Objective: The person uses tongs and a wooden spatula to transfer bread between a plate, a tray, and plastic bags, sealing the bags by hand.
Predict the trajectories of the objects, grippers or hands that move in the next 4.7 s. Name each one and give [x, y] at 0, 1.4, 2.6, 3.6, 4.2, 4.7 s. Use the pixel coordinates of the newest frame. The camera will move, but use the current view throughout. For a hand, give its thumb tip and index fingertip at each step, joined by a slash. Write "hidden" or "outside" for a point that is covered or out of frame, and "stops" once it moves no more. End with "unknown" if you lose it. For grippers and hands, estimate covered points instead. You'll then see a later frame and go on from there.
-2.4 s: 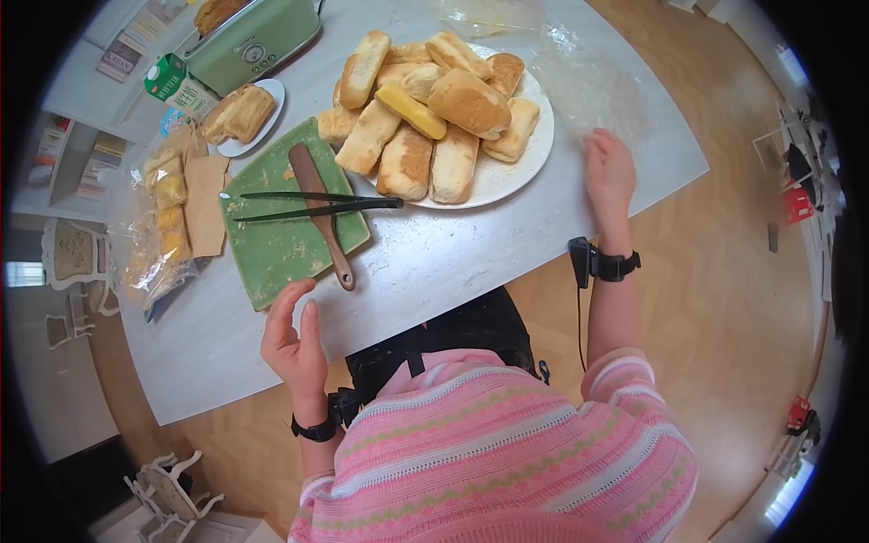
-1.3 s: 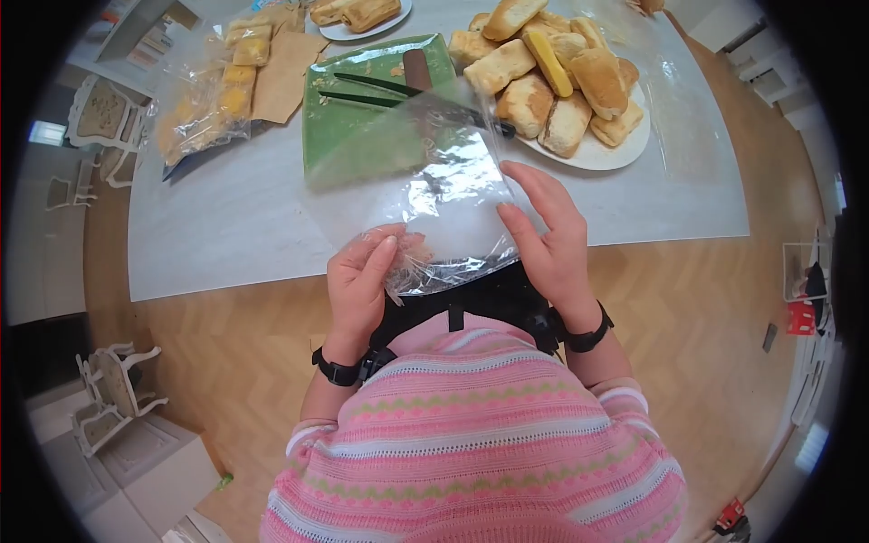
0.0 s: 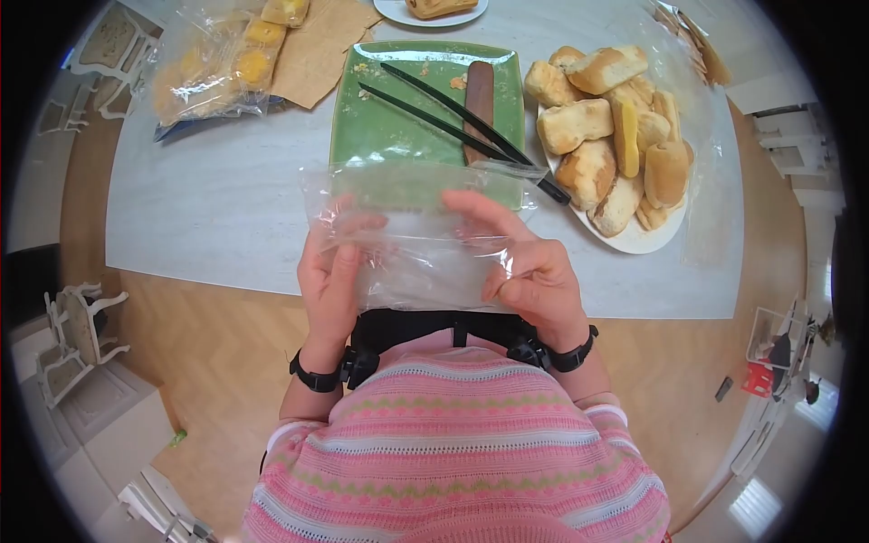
clear plastic zip bag: [421, 238] [350, 174] [446, 152] [460, 157] [468, 158] [490, 173]
black tongs: [468, 129] [455, 116] [646, 294] [645, 298] [695, 274] [719, 225]
golden-brown filled bread roll: [665, 174] [665, 174] [655, 169] [648, 170] stops
left hand: [353, 244]/[345, 196] [297, 191]/[324, 194] [368, 169]/[391, 172] [393, 165]/[421, 169] [406, 169]/[425, 167] [422, 167]/[446, 172]
right hand: [495, 295]/[486, 296] [496, 155]/[496, 120] [660, 336]/[647, 320] [664, 333]/[645, 321] [701, 319]/[718, 299] [750, 269]/[754, 239]

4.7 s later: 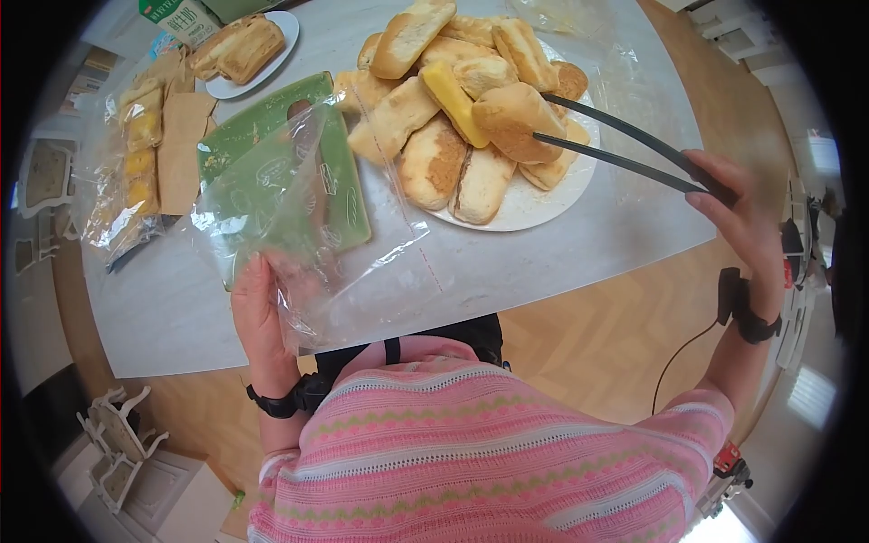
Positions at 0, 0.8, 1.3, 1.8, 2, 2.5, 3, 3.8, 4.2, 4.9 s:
clear plastic zip bag: [315, 224] [322, 222] [324, 223] [335, 241] [367, 251] [359, 259] [342, 269] [349, 246] [336, 230] [352, 231]
black tongs: [638, 152] [602, 138] [557, 142] [499, 225] [476, 264] [409, 241] [377, 224] [420, 188] [636, 83] [628, 91]
golden-brown filled bread roll: [519, 122] [523, 139] [489, 125] [430, 237] [416, 283] [385, 280] [399, 271] [366, 284] [335, 286] [338, 289]
left hand: [247, 257]/[274, 246] [260, 252]/[285, 253] [272, 244]/[300, 246] [295, 259]/[328, 251] [324, 267]/[353, 249] [321, 283]/[352, 245] [296, 284]/[330, 231] [269, 281]/[308, 215] [250, 275]/[290, 214] [261, 271]/[307, 217]
right hand: [695, 198]/[690, 156] [675, 150]/[663, 119] [642, 182]/[622, 166] [576, 224]/[559, 204] [556, 246]/[534, 212] [498, 234]/[461, 179] [446, 209]/[441, 188] [520, 205]/[506, 147] [696, 142]/[693, 117] [676, 138]/[665, 133]

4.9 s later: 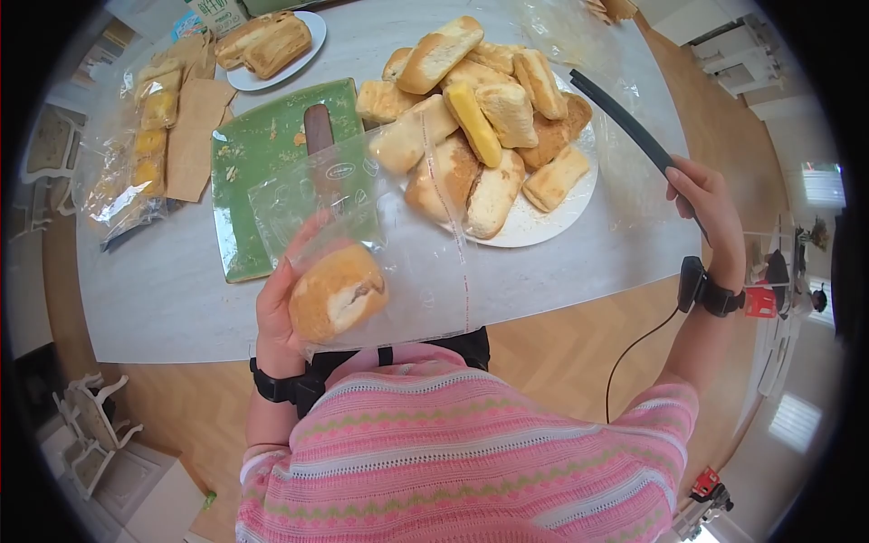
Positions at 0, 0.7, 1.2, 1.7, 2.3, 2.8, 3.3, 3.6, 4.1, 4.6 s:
clear plastic zip bag: [367, 233] [361, 230] [360, 231] [359, 233] [362, 234] [361, 235] [344, 239] [326, 240] [337, 265] [363, 298]
black tongs: [629, 125] [607, 112] [608, 115] [610, 137] [602, 144] [603, 130] [582, 217] [582, 204] [508, 231] [464, 271]
golden-brown filled bread roll: [337, 292] [336, 291] [336, 293] [336, 294] [339, 294] [339, 293] [331, 288] [316, 285] [330, 317] [348, 356]
pale rectangular bread roll: [539, 84] [543, 82] [535, 81] [530, 82] [541, 80] [546, 76] [485, 165] [482, 159] [402, 217] [361, 288]
left hand: [276, 261]/[322, 216] [279, 263]/[324, 221] [277, 262]/[327, 223] [278, 263]/[327, 223] [281, 263]/[329, 223] [282, 261]/[329, 223] [280, 256]/[321, 215] [263, 256]/[292, 212] [284, 271]/[312, 211] [310, 281]/[353, 247]
right hand: [669, 170]/[660, 164] [654, 157]/[647, 148] [655, 164]/[664, 141] [660, 188]/[667, 154] [643, 190]/[650, 158] [646, 180]/[654, 159] [642, 260]/[633, 230] [640, 252]/[631, 223] [583, 255]/[569, 227] [535, 276]/[519, 246]

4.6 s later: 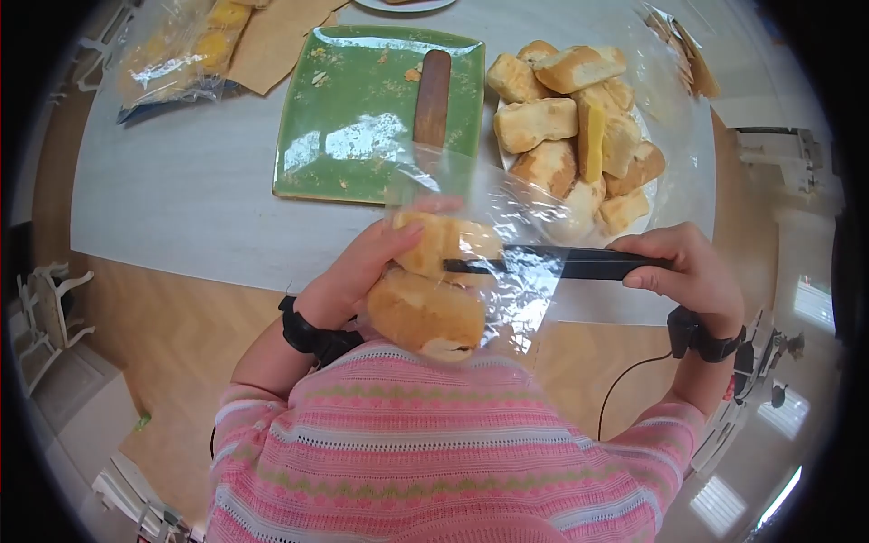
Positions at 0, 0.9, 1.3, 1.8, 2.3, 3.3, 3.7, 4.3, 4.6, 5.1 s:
clear plastic zip bag: [462, 258] [426, 182] [442, 186] [442, 189] [440, 190] [455, 215] [454, 214] [451, 209] [449, 206] [442, 208]
black tongs: [563, 263] [642, 230] [628, 227] [640, 232] [643, 220] [607, 199] [600, 198] [591, 199] stops
golden-brown filled bread roll: [425, 314] [388, 231] [401, 239] [403, 240] [402, 240] [418, 268] [419, 270] [416, 264] stops
pale rectangular bread roll: [445, 247] [368, 153] [381, 160] [387, 162] [387, 163] [428, 196] [429, 202] [423, 199] stops
yellow cake slice with brown top: [591, 140] [587, 138] [586, 135] [586, 139] [594, 151] [519, 140] [512, 143] [498, 144] [497, 141] [488, 145]
left hand: [421, 222]/[456, 203] [331, 155]/[385, 140] [348, 159]/[399, 146] [352, 161]/[403, 152] [351, 162]/[400, 152] [386, 172]/[420, 165] [386, 165]/[425, 172] [380, 156]/[417, 146] [392, 169]/[415, 147] [382, 159]/[410, 146]
right hand: [629, 288]/[616, 259] [665, 288]/[680, 262] [651, 285]/[666, 261] [650, 286]/[659, 267] [653, 285]/[658, 263] [636, 254]/[622, 235] [627, 259]/[619, 232] [622, 259]/[612, 235] stops

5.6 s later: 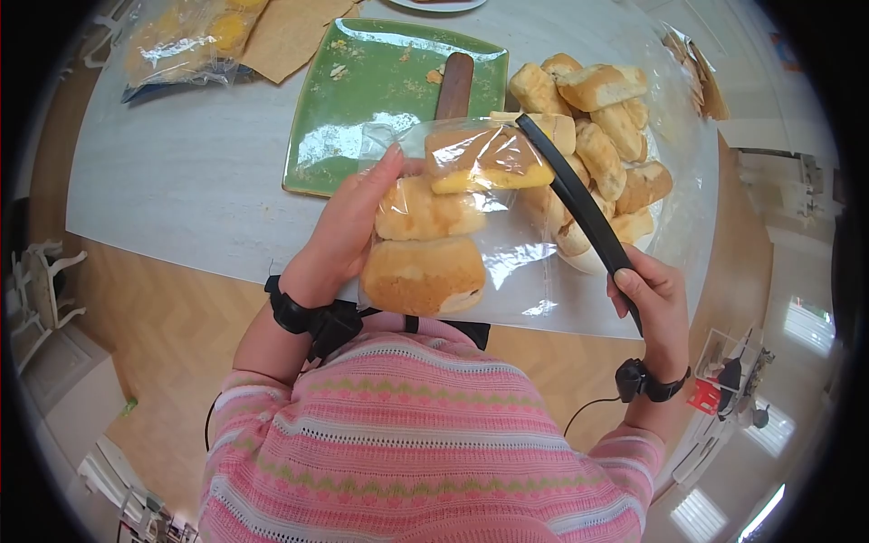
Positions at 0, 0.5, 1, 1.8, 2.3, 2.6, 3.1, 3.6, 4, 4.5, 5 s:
clear plastic zip bag: [459, 220] [461, 221] [458, 228] [450, 218] [450, 228] [454, 231] [437, 201] [448, 192] [452, 193] [456, 195] [451, 188]
black tongs: [584, 208] [577, 222] [566, 202] [596, 223] [592, 221] [572, 234] [642, 189] [673, 243] [659, 233] stops
pale rectangular bread roll: [429, 208] [428, 209] [426, 221] [410, 205] [418, 221] [425, 223] [406, 195] [408, 197] stops
yellow cake slice with brown top: [489, 157] [469, 161] [459, 166] [444, 153] [441, 159] [414, 165] [381, 142] [382, 143] [392, 145] [394, 148] [387, 146]
left hand: [389, 146]/[434, 168] [381, 142]/[440, 157] [403, 179]/[433, 159] [371, 163]/[410, 143] [381, 169]/[416, 155] [400, 170]/[428, 157] [370, 153]/[407, 144] [362, 154]/[405, 145] [368, 158]/[410, 149] [371, 159]/[416, 154] [369, 158]/[410, 150]
right hand: [616, 272]/[605, 248] [614, 288]/[606, 259] [612, 275]/[605, 247] [638, 297]/[630, 263] [635, 297]/[635, 261] [623, 298]/[625, 263] [663, 275]/[666, 242] [662, 269]/[678, 258] [643, 255]/[666, 240] [643, 256]/[668, 245] [653, 266]/[682, 255]

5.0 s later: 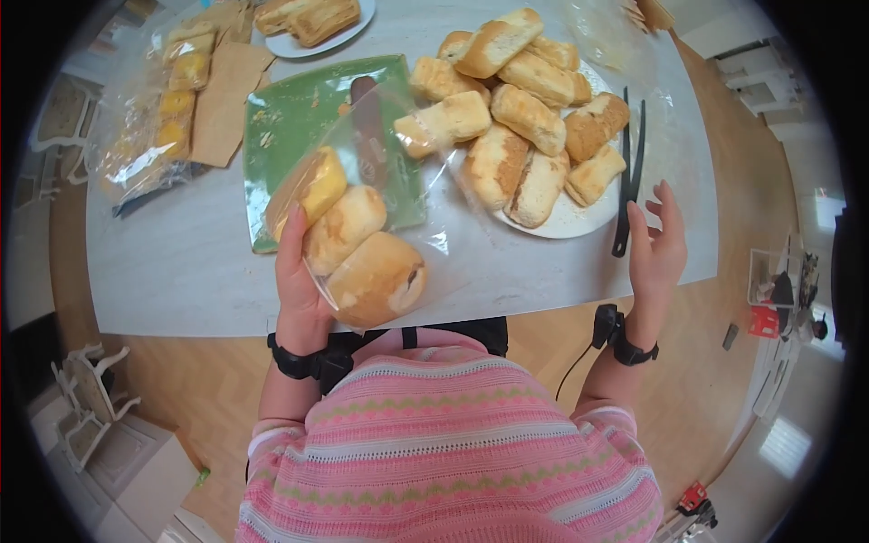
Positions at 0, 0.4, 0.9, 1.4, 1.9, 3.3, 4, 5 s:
clear plastic zip bag: [377, 206] [338, 189] [244, 206] [164, 275] [152, 248] [159, 249] [157, 264] [102, 85]
golden-brown filled bread roll: [375, 278] [371, 249] [285, 254] [191, 287] [171, 240] [172, 236] [169, 243] [104, 59]
pale rectangular bread roll: [345, 228] [326, 207] [239, 236] [163, 291] [154, 263] [156, 257] [155, 261] [102, 88]
yellow cake slice with brown top: [307, 193] [272, 190] [202, 239] [149, 307] [140, 282] [146, 279] [145, 283] [102, 115]
left hand: [292, 210]/[332, 187] [257, 208]/[295, 171] [199, 255]/[207, 209] [145, 281]/[146, 268] [124, 264]/[127, 256] [129, 265]/[129, 265] [139, 274]/[132, 281] [63, 128]/[72, 118]
right hand: [630, 208]/[661, 183] [425, 275]/[450, 166] [307, 179]/[291, 174] [159, 241]/[159, 235] [161, 196]/[170, 199] [195, 179]/[185, 194] [159, 227]/[164, 223] [251, 231]/[220, 178]

